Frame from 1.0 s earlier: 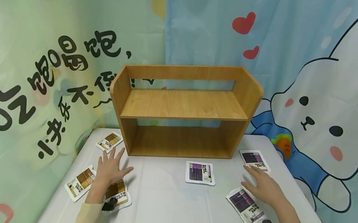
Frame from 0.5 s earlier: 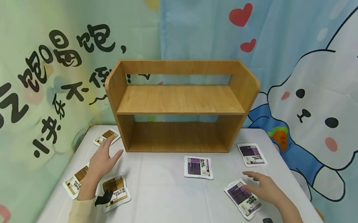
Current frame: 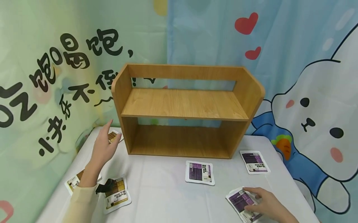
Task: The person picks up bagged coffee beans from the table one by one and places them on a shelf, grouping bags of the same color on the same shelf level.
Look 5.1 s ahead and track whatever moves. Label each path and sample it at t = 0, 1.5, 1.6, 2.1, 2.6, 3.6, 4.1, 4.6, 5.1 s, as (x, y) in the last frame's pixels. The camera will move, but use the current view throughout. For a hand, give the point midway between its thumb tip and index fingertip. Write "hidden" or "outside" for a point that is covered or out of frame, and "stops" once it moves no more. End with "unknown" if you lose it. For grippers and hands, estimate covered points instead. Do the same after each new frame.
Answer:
purple and white coffee bag: (244, 205) (244, 205) (244, 205) (242, 207) (240, 199) (200, 133) (180, 106) (163, 94) (154, 96)
left hand: (133, 125) (136, 84) stops
right hand: (250, 192) (251, 194) (251, 195) (250, 194) (246, 184) (212, 125) (193, 98) (178, 88) (168, 90)

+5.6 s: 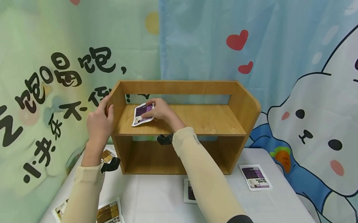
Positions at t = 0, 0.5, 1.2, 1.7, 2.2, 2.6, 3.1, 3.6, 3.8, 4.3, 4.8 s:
purple and white coffee bag: (191, 191) (191, 191) (191, 191) (191, 191) (191, 191) (191, 191) (201, 194) (202, 198) (199, 197) (199, 170) (196, 127)
right hand: (158, 110) (160, 112) (165, 113) (194, 144) (209, 171) (210, 179) (208, 185) (208, 189) (206, 187) (208, 161) (201, 123)

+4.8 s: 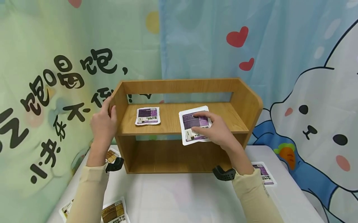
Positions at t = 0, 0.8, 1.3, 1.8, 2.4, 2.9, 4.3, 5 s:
purple and white coffee bag: (196, 125) (184, 108) (181, 110) (182, 113) stops
right hand: (203, 122) (193, 106) (191, 108) (193, 109) (193, 110) (195, 107) (270, 144) (268, 162)

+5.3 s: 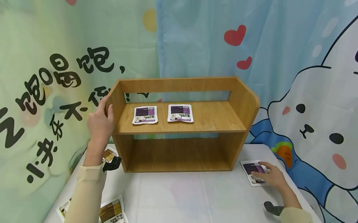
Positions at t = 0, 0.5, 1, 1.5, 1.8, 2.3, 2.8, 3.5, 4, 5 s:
purple and white coffee bag: (256, 173) (256, 174) (255, 175) (257, 165) (248, 147) (225, 116) (215, 110) (214, 112) stops
right hand: (262, 163) (260, 167) (259, 166) (260, 157) (251, 140) (230, 112) (222, 106) (221, 109) stops

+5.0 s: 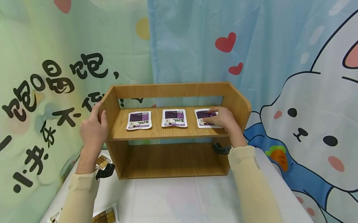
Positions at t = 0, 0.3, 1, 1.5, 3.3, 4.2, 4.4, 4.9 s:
yellow and white coffee bag: (105, 219) (105, 219) (105, 219) (105, 219) (113, 216) (130, 186) (135, 179) (138, 165)
left hand: (120, 106) (120, 106) (120, 105) (120, 107) (132, 204) (149, 178) (153, 171) (155, 159)
right hand: (216, 115) (218, 110) (248, 99) (250, 104) stops

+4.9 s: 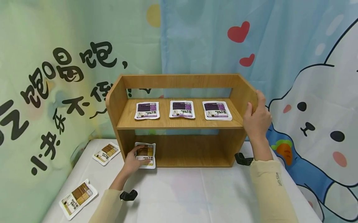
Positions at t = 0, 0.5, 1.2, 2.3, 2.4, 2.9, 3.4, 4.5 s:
yellow and white coffee bag: (145, 155) (149, 150) stops
yellow and white coffee bag: (78, 199) (78, 199) (78, 199) (78, 199) (78, 199) (78, 199) (78, 199) (92, 195)
left hand: (162, 150) (164, 144) (165, 143) (164, 145) (163, 146) (156, 157) (120, 171) (111, 181)

